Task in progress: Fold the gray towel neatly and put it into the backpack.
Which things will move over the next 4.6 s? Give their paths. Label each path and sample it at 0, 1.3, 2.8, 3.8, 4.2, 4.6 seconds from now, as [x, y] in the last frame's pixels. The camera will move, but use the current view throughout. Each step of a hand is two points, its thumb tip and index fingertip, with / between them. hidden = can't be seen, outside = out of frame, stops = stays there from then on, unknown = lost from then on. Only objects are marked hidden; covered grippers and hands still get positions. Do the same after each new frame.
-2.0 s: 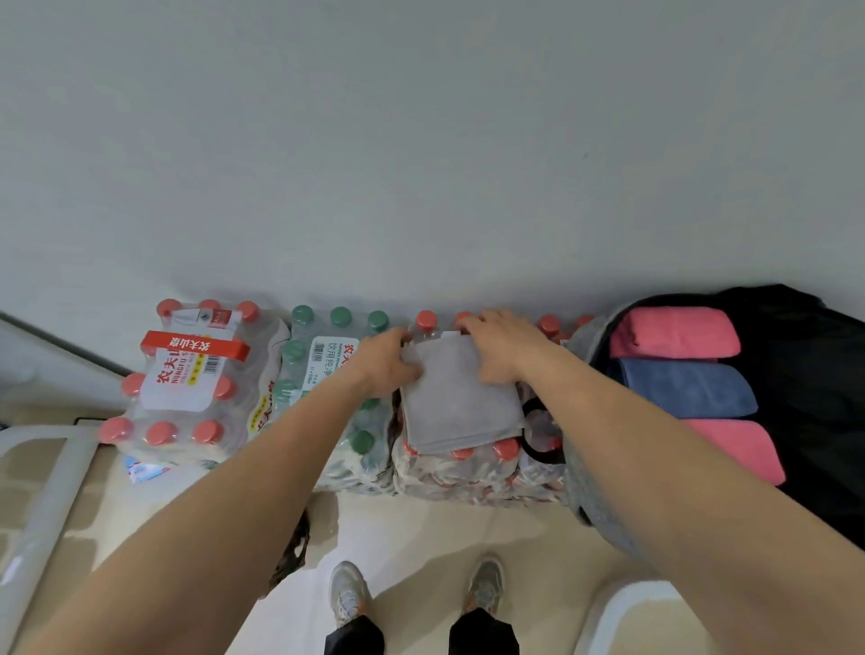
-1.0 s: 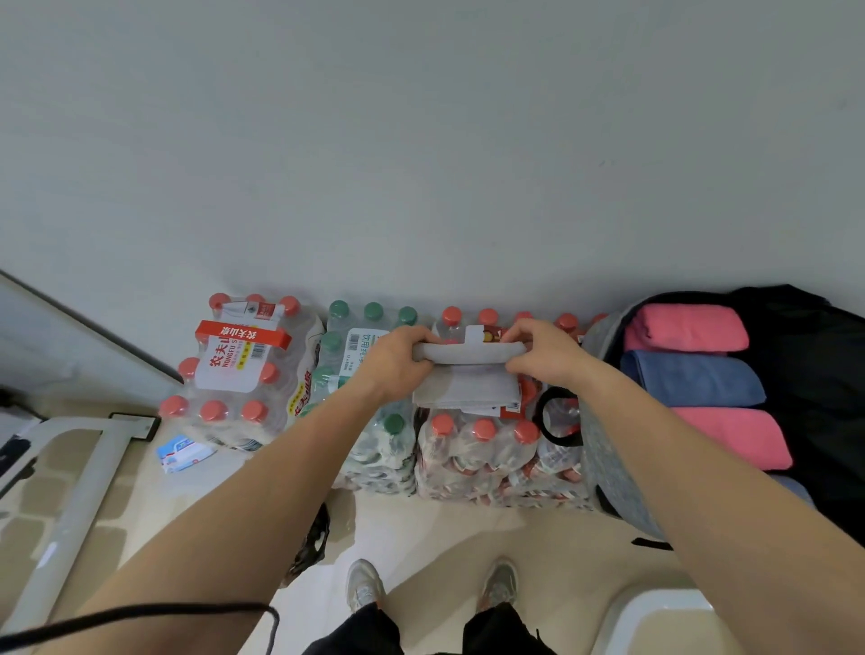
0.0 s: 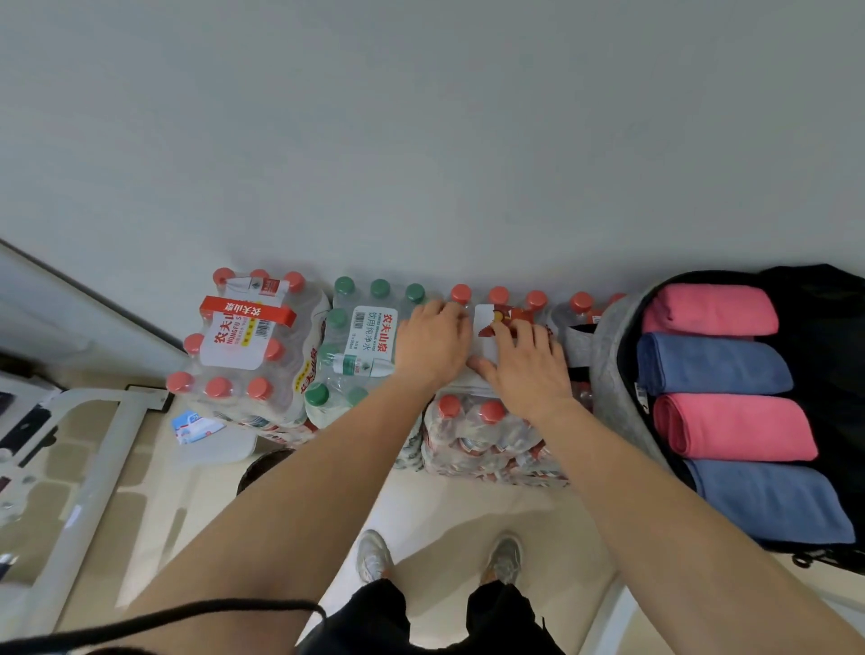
gray towel: [474, 367] [472, 371] [767, 359] [674, 401] [656, 389] [647, 386]
gray and black backpack: [750, 412] [750, 412] [750, 412] [797, 417] [817, 421] [836, 426]
left hand: [462, 319]/[459, 323] [477, 368]/[445, 344] [744, 355]/[715, 349] [622, 405]/[638, 402] [627, 394]/[638, 398] [633, 394]/[638, 395]
right hand: [475, 357]/[502, 333] [478, 368]/[490, 341] [754, 344]/[742, 334] [657, 395]/[670, 391] [645, 391]/[669, 366] [649, 398]/[672, 384]

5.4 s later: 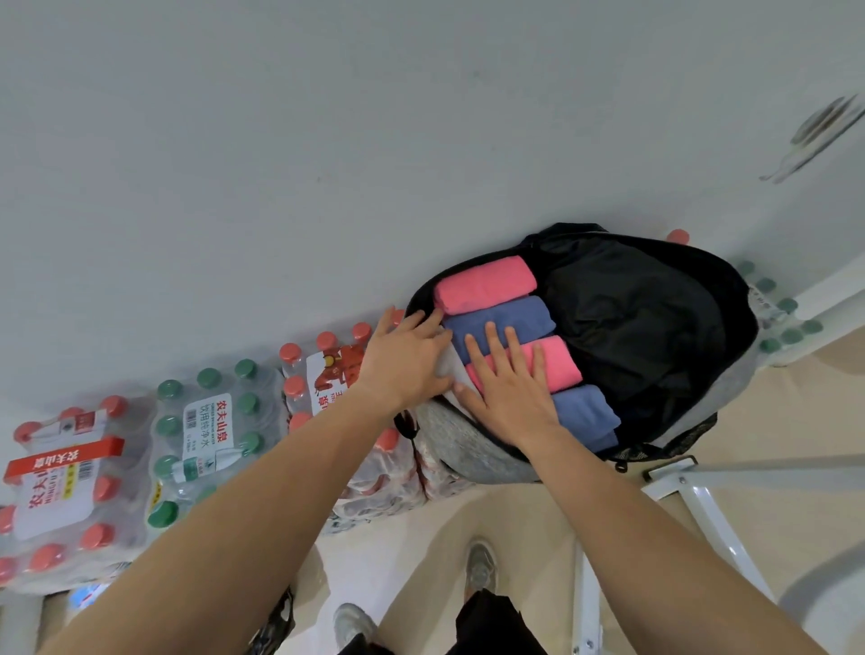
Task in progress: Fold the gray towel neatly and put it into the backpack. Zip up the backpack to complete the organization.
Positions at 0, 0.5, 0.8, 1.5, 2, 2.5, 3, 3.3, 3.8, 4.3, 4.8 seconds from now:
gray towel: [453, 375] [466, 400] [466, 400] [466, 400] [466, 400] [466, 400] hidden hidden hidden hidden hidden
gray and black backpack: [578, 351] [578, 351] [578, 351] [578, 351] [595, 367] [533, 401] [507, 439] [521, 428] [546, 395] [550, 404] [568, 438]
left hand: [454, 376]/[450, 328] [456, 382]/[452, 338] [502, 375]/[504, 310] [592, 293]/[591, 279] [653, 244]/[664, 227] [496, 260]/[506, 250] [438, 399]/[457, 353] [501, 446]/[513, 406] [509, 437]/[514, 398] [509, 437]/[511, 387] [606, 537]/[616, 535]
right hand: [458, 382]/[474, 332] [473, 386]/[487, 339] [526, 397]/[551, 354] [669, 350]/[697, 322] [749, 324]/[734, 319] [592, 370]/[592, 353] [451, 472]/[454, 434] [557, 537]/[560, 508] [616, 482]/[624, 472] [630, 500]/[621, 524] [636, 510]/[623, 532]

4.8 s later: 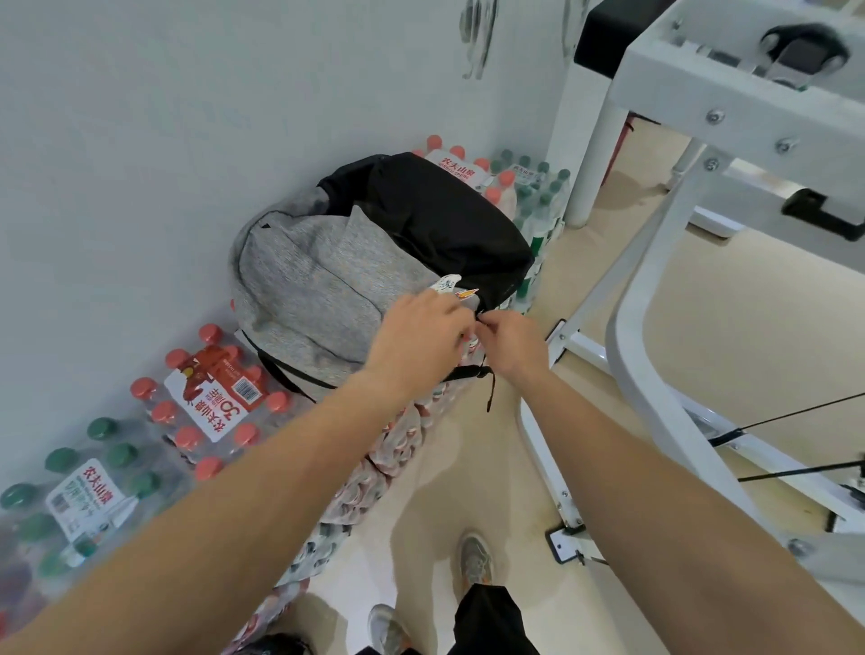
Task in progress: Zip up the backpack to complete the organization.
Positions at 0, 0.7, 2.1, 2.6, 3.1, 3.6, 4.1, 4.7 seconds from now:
gray and black backpack: [376, 270] [380, 270] [357, 270] [347, 281] [352, 278] [339, 279] [337, 269] [308, 266]
left hand: [455, 338]/[459, 332] [466, 330]/[470, 330] [385, 337]/[390, 333] [365, 347]/[372, 346] [281, 359]/[285, 359] [237, 347]/[236, 351] [211, 303]/[212, 306] [198, 232]/[207, 227]
right hand: [479, 322]/[479, 341] [491, 322]/[481, 338] [409, 343]/[411, 326] [393, 345]/[394, 329] [437, 321]/[429, 322] [356, 362]/[345, 357] [244, 332]/[253, 301] [300, 348]/[280, 343]

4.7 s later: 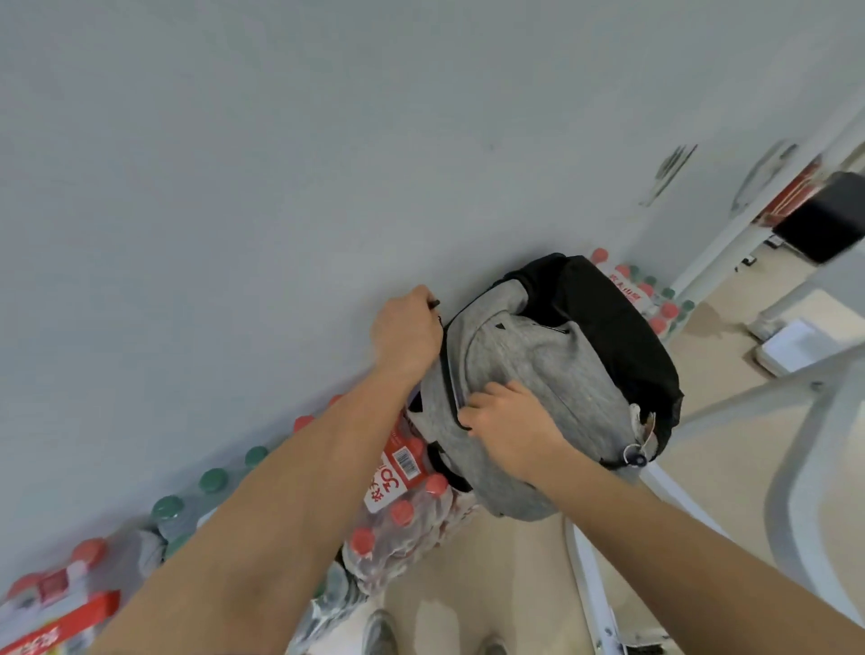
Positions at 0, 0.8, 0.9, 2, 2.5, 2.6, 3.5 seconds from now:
gray and black backpack: [547, 381] [559, 375] [559, 376] [566, 375] [562, 380] [553, 382] [538, 374]
left hand: [429, 306]/[430, 300] [444, 283]/[447, 284] [443, 287]/[444, 287] [482, 291]/[487, 281] [447, 340]/[441, 340] [441, 334]/[437, 335] [438, 337]/[430, 333]
right hand: [489, 445]/[478, 437] [447, 370]/[451, 336] [443, 353]/[456, 341] [446, 371]/[451, 370] [484, 361]/[470, 334] [511, 359]/[502, 326] [586, 374]/[609, 368]

